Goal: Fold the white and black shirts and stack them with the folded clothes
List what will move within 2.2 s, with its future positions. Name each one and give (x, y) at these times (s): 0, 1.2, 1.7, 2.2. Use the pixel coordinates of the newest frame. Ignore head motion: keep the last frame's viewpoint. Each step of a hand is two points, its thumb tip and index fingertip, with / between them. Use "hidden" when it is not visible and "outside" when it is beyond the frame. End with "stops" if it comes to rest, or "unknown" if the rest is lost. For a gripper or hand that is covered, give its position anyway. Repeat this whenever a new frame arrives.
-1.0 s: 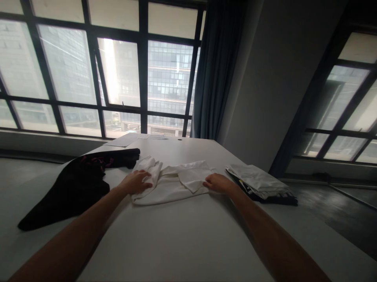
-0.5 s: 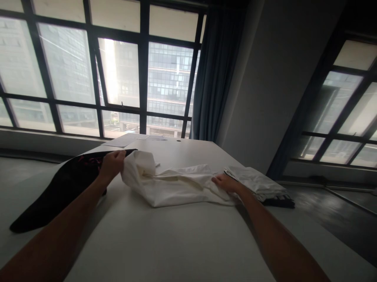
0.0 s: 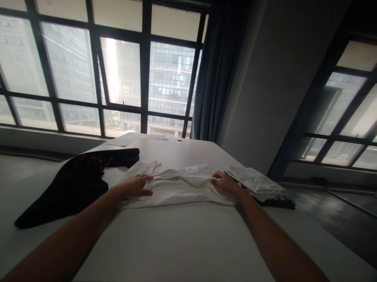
white shirt: (176, 185) (174, 189) (175, 198) (165, 189)
right hand: (213, 180)/(212, 178) (216, 180)/(219, 184) (224, 168)/(230, 173) (208, 140)/(210, 142)

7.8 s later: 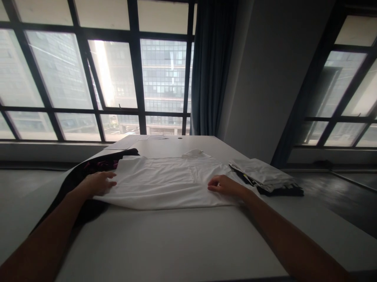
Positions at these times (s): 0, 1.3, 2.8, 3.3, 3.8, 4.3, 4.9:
right hand: (208, 188)/(210, 189) (216, 178)/(219, 173) (193, 160)/(194, 159) (191, 150)/(188, 150) (211, 173)/(214, 173) (211, 175)/(213, 171) (213, 162)/(212, 160)

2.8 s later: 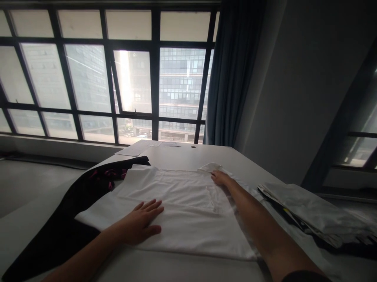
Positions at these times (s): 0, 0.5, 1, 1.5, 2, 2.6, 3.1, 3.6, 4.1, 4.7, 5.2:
white shirt: (174, 206) (177, 205) (181, 206) (176, 206) (176, 208) (181, 207) (179, 206) (183, 209) (180, 212) (184, 212) (183, 214)
right hand: (210, 176)/(210, 174) (210, 167)/(206, 165) (235, 199)/(239, 199) (237, 203)/(238, 196) (237, 184)/(235, 180) (232, 183)/(232, 180) (245, 197)/(244, 189) (234, 177)/(234, 176) (227, 181)/(228, 178) (229, 207)/(228, 210) (238, 199)/(234, 201)

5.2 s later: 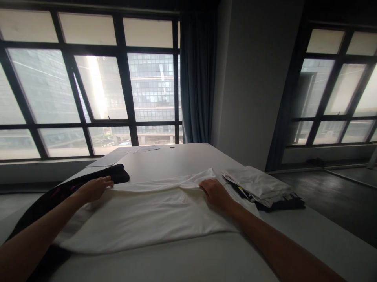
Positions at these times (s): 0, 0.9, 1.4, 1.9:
left hand: (103, 188)/(112, 189) (87, 197)/(93, 198) (86, 195)/(89, 197) (116, 196)/(118, 190)
right hand: (202, 187)/(200, 190) (203, 200)/(202, 204) (203, 205)/(202, 207) (202, 196)/(203, 186)

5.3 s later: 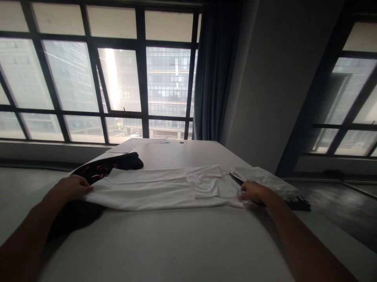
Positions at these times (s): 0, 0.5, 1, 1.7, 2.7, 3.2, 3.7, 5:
right hand: (238, 200)/(241, 197) (245, 197)/(241, 192) (242, 195)/(240, 190) (199, 197)/(197, 186) (187, 210)/(188, 209) (190, 208)/(191, 212) (190, 208)/(191, 207) (208, 185)/(206, 187)

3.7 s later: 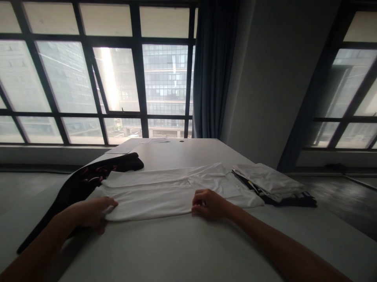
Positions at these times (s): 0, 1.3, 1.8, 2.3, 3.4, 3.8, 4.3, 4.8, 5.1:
white shirt: (170, 192) (168, 194) (167, 194) (167, 194) (171, 194) (171, 191) (168, 180) (164, 177) (172, 175)
left hand: (96, 227)/(113, 208) (93, 197)/(92, 192) (85, 207)/(90, 197) (112, 188)/(110, 188) (126, 181)/(126, 181) (133, 185)/(131, 177) unknown
right hand: (193, 208)/(194, 208) (210, 184)/(209, 186) (213, 207)/(211, 197) (216, 200)/(214, 200) (212, 194)/(212, 185) (204, 189)/(207, 180) (204, 170)/(206, 165) (189, 168)/(193, 163) (190, 161)/(191, 156)

